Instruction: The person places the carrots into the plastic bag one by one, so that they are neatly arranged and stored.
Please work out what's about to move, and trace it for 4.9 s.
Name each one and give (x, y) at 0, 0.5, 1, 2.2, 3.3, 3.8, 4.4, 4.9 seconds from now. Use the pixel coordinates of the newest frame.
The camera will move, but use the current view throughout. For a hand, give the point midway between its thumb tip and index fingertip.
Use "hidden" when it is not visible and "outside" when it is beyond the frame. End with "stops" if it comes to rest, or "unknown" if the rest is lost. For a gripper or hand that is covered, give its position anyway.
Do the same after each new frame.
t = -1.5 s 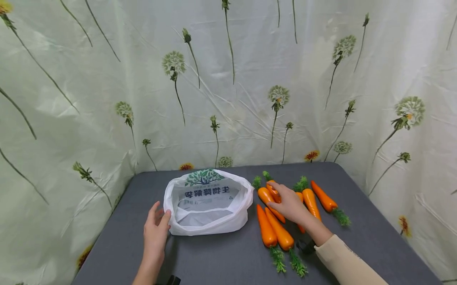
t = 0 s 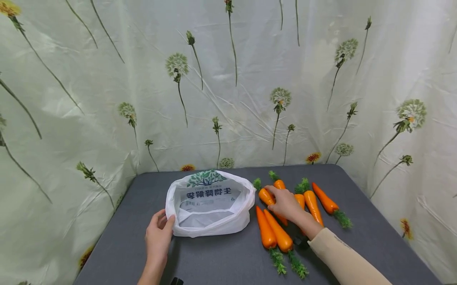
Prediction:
orange carrot with green top: (271, 202) (272, 197) (272, 192) (244, 180) (211, 202) (211, 212) (207, 221) (208, 224)
right hand: (265, 198) (266, 190) (266, 184) (238, 173) (203, 199) (202, 212) (200, 219) (203, 222)

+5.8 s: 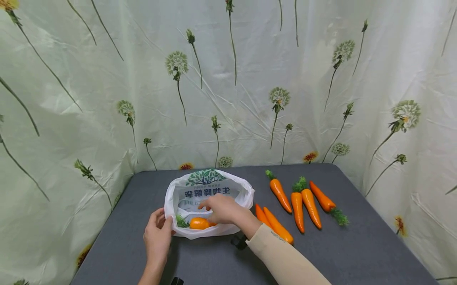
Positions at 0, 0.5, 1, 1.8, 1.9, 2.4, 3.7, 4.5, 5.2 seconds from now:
orange carrot with green top: (280, 194) (280, 194) (280, 194) (280, 194) (280, 194) (281, 195) (278, 199) (278, 196) (272, 188)
right hand: (200, 217) (207, 200) (231, 187) (265, 182) (267, 183) (272, 186) (274, 195) (275, 191) (270, 183)

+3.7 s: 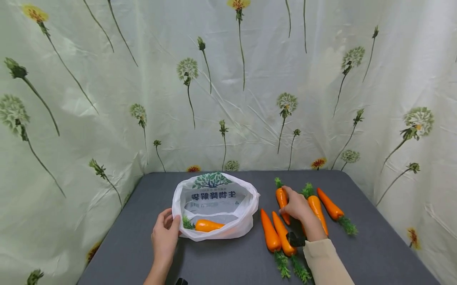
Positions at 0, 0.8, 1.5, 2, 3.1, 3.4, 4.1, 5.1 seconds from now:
orange carrot with green top: (283, 203) (283, 200) (277, 191) (265, 188) (236, 183) (230, 184) (218, 198) (217, 214)
right hand: (280, 199) (282, 196) (276, 187) (264, 185) (235, 181) (228, 183) (217, 197) (215, 212)

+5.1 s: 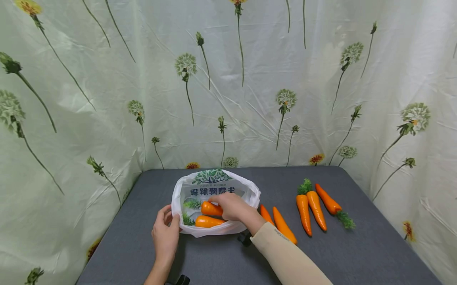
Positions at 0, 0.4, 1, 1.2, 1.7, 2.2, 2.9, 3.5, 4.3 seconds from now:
right hand: (215, 209) (213, 210) (212, 211) (212, 209) (210, 203) (215, 197) (230, 189) (256, 186) (292, 196)

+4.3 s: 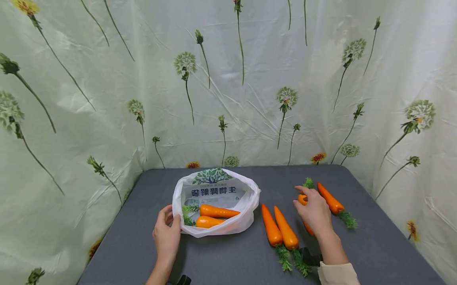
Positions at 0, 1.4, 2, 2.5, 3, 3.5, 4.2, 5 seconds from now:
orange carrot with green top: (305, 211) (303, 211) (301, 211) (301, 211) (299, 208) (296, 203) (289, 195) (271, 183)
right hand: (293, 196) (301, 205) (301, 206) (301, 206) (299, 204) (297, 200) (290, 192) (271, 181)

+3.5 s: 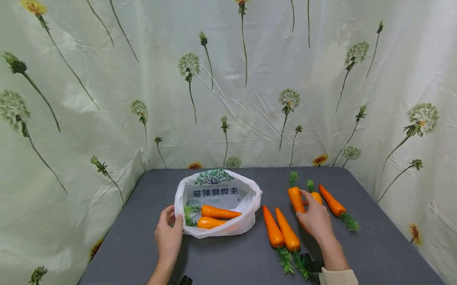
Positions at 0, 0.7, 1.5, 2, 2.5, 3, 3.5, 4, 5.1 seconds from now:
orange carrot with green top: (298, 205) (292, 196) (274, 185) (258, 179) (242, 175) (227, 173) (221, 184) (219, 192) (219, 200)
right hand: (299, 201) (292, 193) (273, 182) (258, 178) (241, 175) (226, 173) (220, 183) (218, 191) (214, 200)

